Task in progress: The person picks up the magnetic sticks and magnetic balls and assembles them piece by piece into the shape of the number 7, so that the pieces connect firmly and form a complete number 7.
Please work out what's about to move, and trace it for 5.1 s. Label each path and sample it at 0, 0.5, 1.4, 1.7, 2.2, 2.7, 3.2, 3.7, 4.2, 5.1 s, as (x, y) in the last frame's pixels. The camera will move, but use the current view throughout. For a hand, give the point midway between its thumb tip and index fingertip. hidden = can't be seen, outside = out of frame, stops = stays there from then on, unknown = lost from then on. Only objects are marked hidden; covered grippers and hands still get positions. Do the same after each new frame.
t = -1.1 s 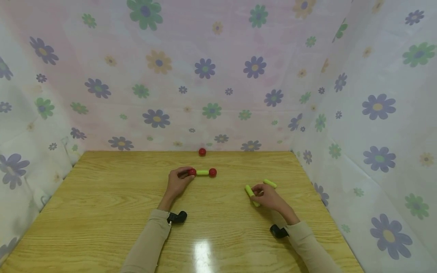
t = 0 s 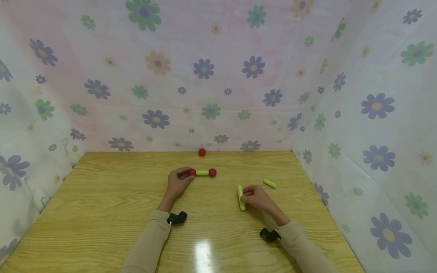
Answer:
long yellow-green magnetic stick: (241, 198) (233, 200) (226, 199) (225, 198) (219, 196) (215, 193) (213, 188) stops
right hand: (246, 197) (237, 198) (231, 198) (229, 198) (224, 195) (220, 191) (218, 187) stops

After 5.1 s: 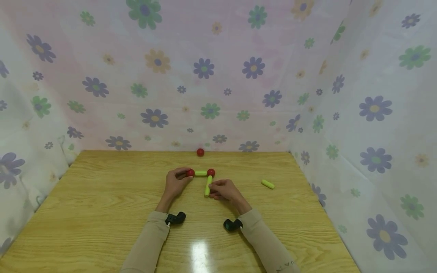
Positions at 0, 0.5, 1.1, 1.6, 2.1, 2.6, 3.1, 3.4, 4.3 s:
right hand: (214, 185) (216, 189) (220, 196) (228, 192) (249, 177) (269, 167) (273, 173) (271, 179) (271, 181)

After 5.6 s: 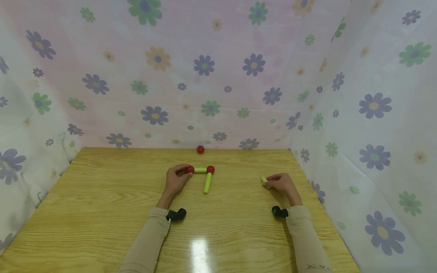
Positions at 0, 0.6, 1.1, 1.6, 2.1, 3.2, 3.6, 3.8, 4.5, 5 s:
short yellow-green magnetic stick: (266, 182) (260, 186) (246, 192) (231, 195) (215, 197) (204, 200) (205, 200) (205, 200) (208, 201) (208, 202)
right hand: (270, 183) (264, 187) (249, 193) (235, 195) (219, 197) (207, 202) stops

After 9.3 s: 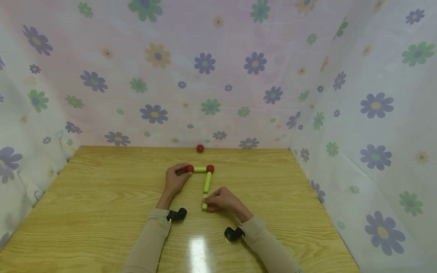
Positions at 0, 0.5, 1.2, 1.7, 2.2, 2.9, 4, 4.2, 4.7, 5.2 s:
long yellow-green magnetic stick: (208, 182) (208, 182) (209, 181) (211, 180) (217, 178) (222, 177) stops
short yellow-green magnetic stick: (205, 202) (205, 199) (206, 198) (208, 195) (217, 194) (222, 193) stops
magnetic stick with two red ball ends: (200, 169) (200, 169) (202, 168) (204, 167) (209, 165) (212, 165) stops
left hand: (194, 169) (194, 169) (193, 169) (192, 168) (191, 168) (193, 166) (201, 144) (205, 147) (201, 150) (201, 148)
right hand: (208, 204) (208, 202) (208, 199) (211, 197) (220, 194) (225, 192) stops

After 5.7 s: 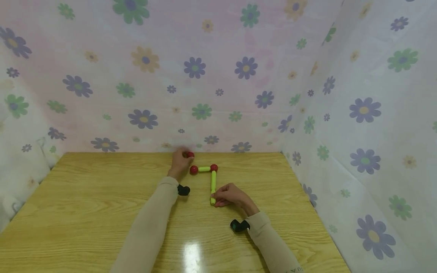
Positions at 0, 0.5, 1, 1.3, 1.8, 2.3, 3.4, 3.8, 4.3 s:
red magnetic ball: (190, 155) (185, 158) (182, 169) (182, 176) (186, 186) (187, 197) (201, 205) stops
left hand: (196, 156) (189, 157) (186, 168) (186, 175) (190, 186) (192, 197) (207, 205) stops

